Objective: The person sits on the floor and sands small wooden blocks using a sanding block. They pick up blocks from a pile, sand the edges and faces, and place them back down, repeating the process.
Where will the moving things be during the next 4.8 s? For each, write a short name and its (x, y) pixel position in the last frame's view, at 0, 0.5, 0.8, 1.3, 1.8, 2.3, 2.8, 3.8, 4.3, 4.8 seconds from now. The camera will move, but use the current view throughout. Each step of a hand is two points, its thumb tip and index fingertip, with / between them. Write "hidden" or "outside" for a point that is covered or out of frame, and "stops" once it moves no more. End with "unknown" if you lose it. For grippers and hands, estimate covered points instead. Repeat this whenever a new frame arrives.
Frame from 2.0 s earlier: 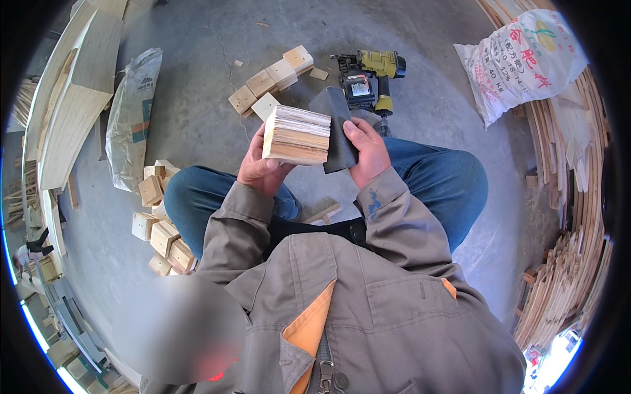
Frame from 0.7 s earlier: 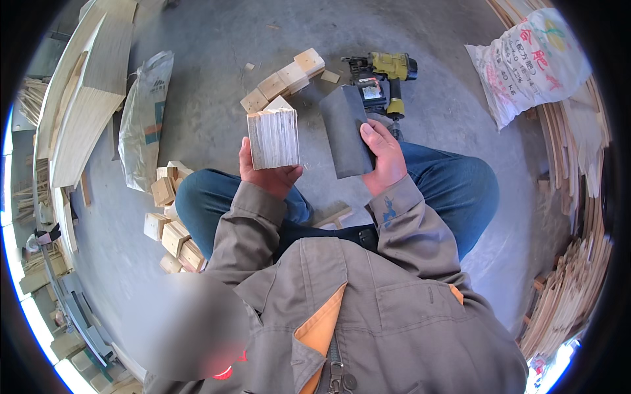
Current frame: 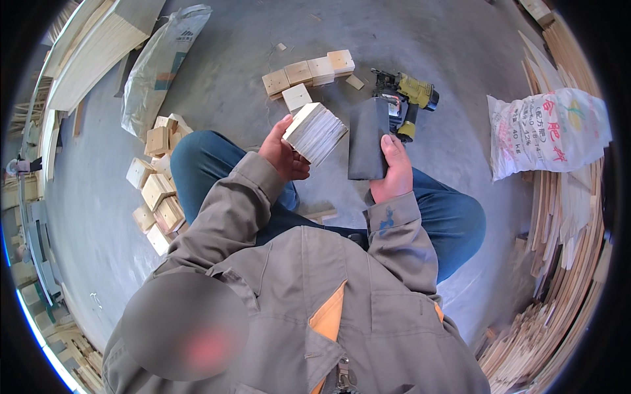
notched plywood block: (315, 134) (320, 144) (320, 150) (322, 152) (326, 151) (334, 146) (338, 147) (333, 128) (346, 131) (347, 132)
dark gray sanding block: (368, 139) (370, 141) (368, 144) (369, 148) (372, 153) (374, 154) (373, 153) (365, 145) (373, 151) (373, 155)
left hand: (287, 114)/(314, 138) (298, 116)/(312, 145) (305, 120)/(313, 150) (309, 124)/(312, 155) (309, 125)/(315, 154) (316, 130)/(319, 155) (320, 134)/(323, 145) (318, 127)/(322, 125) (330, 150)/(326, 119) (323, 158)/(325, 117)

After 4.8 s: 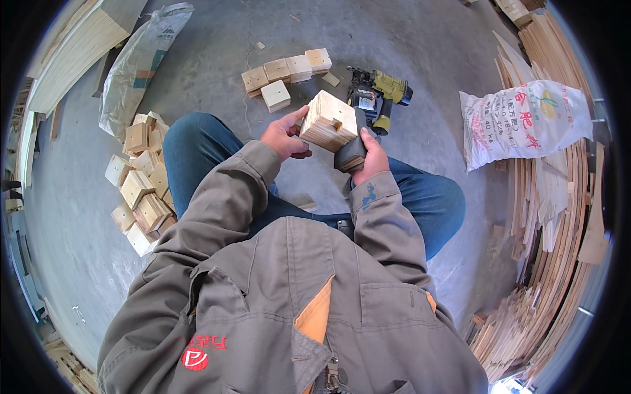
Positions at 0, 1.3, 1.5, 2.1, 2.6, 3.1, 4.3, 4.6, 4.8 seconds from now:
notched plywood block: (328, 121) (329, 120) (326, 115) (320, 123) (320, 127) (320, 127) (293, 106) stops
dark gray sanding block: (353, 144) (354, 141) (353, 131) stops
left hand: (306, 146)/(307, 108) (312, 131)/(307, 108) (304, 116)/(302, 103) (297, 118)/(307, 108) (307, 125)/(310, 116) (305, 126)/(308, 116) (272, 102)/(287, 110) (270, 101)/(289, 112) (270, 101)/(291, 113)
right hand: (365, 129)/(355, 129) (361, 130)/(354, 127) (358, 131)/(357, 122) (355, 138)/(361, 118) (357, 136)/(360, 120) (365, 132)/(364, 123) stops

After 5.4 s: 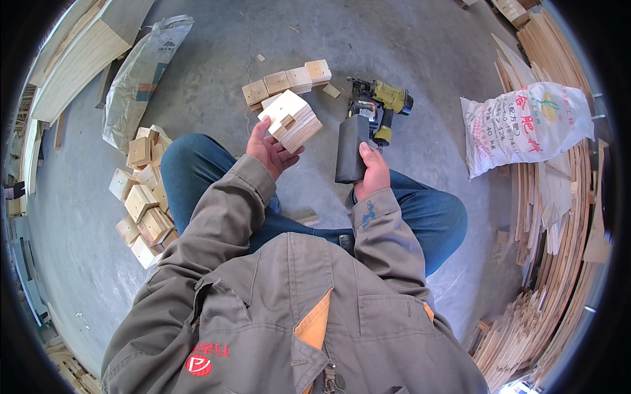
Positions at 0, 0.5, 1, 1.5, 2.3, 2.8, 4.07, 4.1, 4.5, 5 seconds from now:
notched plywood block: (291, 121) (288, 117) (290, 117) (288, 117) (293, 117) (293, 118) (306, 129) (306, 130) (310, 136) (309, 138)
dark gray sanding block: (351, 149) (336, 149) (342, 140) (347, 149) (341, 153) (341, 153) (351, 148) (350, 149) (346, 153) (342, 149)
left hand: (266, 117)/(292, 132) (271, 117)/(289, 131) (273, 117)/(293, 131) (267, 116)/(291, 133) (265, 118)/(298, 127) (265, 118)/(299, 125) (282, 121)/(306, 130) (282, 121)/(305, 129) (286, 125)/(303, 129) (289, 129)/(307, 128)
right hand: (365, 144)/(357, 142) (336, 151)/(345, 135) (330, 159)/(361, 129) (337, 159)/(364, 134) (333, 160)/(357, 140) (333, 160)/(358, 140) (346, 151)/(365, 136) (345, 151)/(363, 136) (346, 151)/(355, 143) (343, 148)/(349, 139)

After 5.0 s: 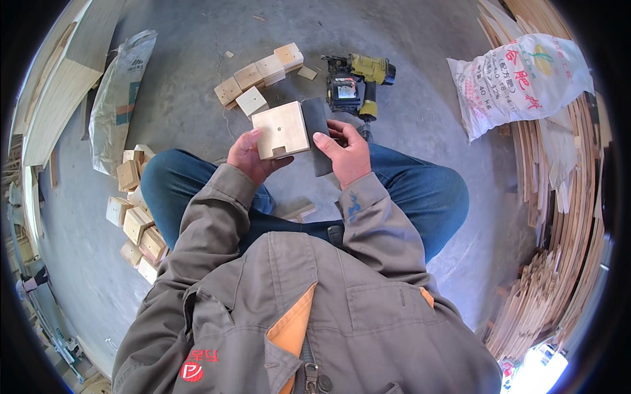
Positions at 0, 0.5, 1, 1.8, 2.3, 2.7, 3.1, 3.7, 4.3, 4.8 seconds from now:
notched plywood block: (281, 131) (273, 131) (266, 129) (267, 125) (266, 124) (265, 126) (269, 128) (271, 131) (272, 131) (283, 135)
dark gray sanding block: (317, 136) (311, 138) (303, 148) (314, 145) (310, 141) (308, 151) (313, 141) (314, 138) (313, 143) (326, 134)
left hand: (256, 127)/(278, 120) (263, 126)/(274, 119) (257, 125)/(266, 117) (251, 120)/(263, 116) (253, 122)/(269, 113) (251, 122)/(267, 113) (257, 126)/(269, 113) (258, 128)/(270, 114) (259, 127)/(272, 116) (268, 129)/(285, 120)
right hand: (318, 135)/(325, 123) (311, 138)/(324, 122) (305, 148)/(311, 126) (314, 148)/(322, 125) (304, 146)/(320, 122) (302, 157)/(319, 131) (306, 145)/(323, 124) (309, 141)/(323, 121) (309, 146)/(323, 125) (318, 137)/(333, 117)

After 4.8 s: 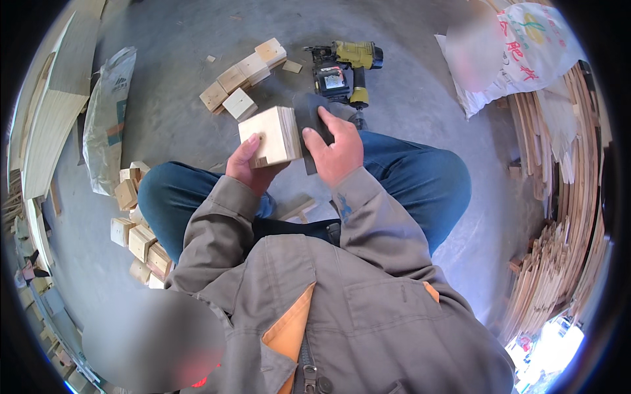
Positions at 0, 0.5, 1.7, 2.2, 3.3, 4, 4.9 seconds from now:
notched plywood block: (270, 137) (264, 137) (258, 132) (256, 133) (271, 137) (254, 135) (272, 126)
dark gray sanding block: (314, 131) (306, 137) (302, 150) (299, 152) (331, 127) (325, 132) (311, 138)
left hand: (253, 134)/(271, 121) (247, 135)/(267, 123) (244, 131)/(262, 121) (242, 130)/(258, 122) (246, 135)/(269, 123) (244, 133)/(247, 132) (264, 139)/(268, 132)
right hand: (305, 135)/(320, 112) (298, 146)/(310, 117) (299, 155)/(310, 128) (296, 160)/(306, 131) (321, 129)/(341, 106) (318, 137)/(339, 109) (307, 137)/(321, 119)

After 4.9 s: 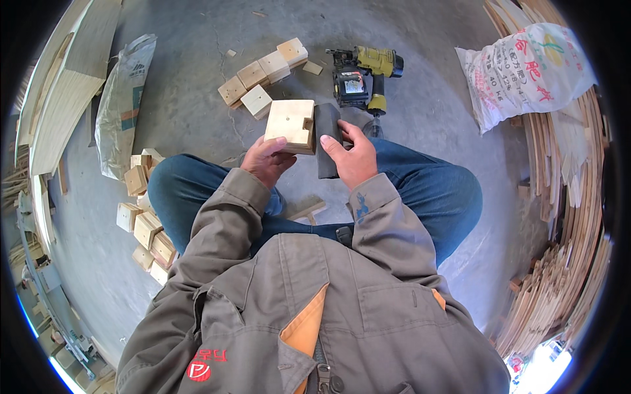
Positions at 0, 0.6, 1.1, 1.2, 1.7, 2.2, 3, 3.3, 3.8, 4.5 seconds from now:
notched plywood block: (290, 126) (286, 125) (274, 128) (272, 130) (256, 126) (246, 113) (149, 102) (141, 149) (152, 178) (142, 200)
dark gray sanding block: (328, 141) (330, 147) (330, 149) (330, 147) (342, 138) (443, 100) (421, 95) (422, 99) (422, 102) (426, 105)
left hand: (282, 138)/(285, 131) (269, 127)/(279, 127) (253, 122)/(271, 127) (250, 122)/(270, 128) (228, 124)/(259, 131) (221, 98)/(248, 116) (127, 109)/(149, 105) (124, 158)/(143, 150) (134, 190)/(160, 181) (128, 208)/(142, 208)
right hand: (324, 140)/(339, 123) (323, 145)/(340, 129) (323, 147)/(342, 131) (324, 146)/(342, 130) (336, 139)/(351, 122) (441, 97)/(450, 86) (423, 92)/(435, 76) (423, 97)/(436, 80) (422, 101)/(437, 82) (426, 105)/(442, 86)

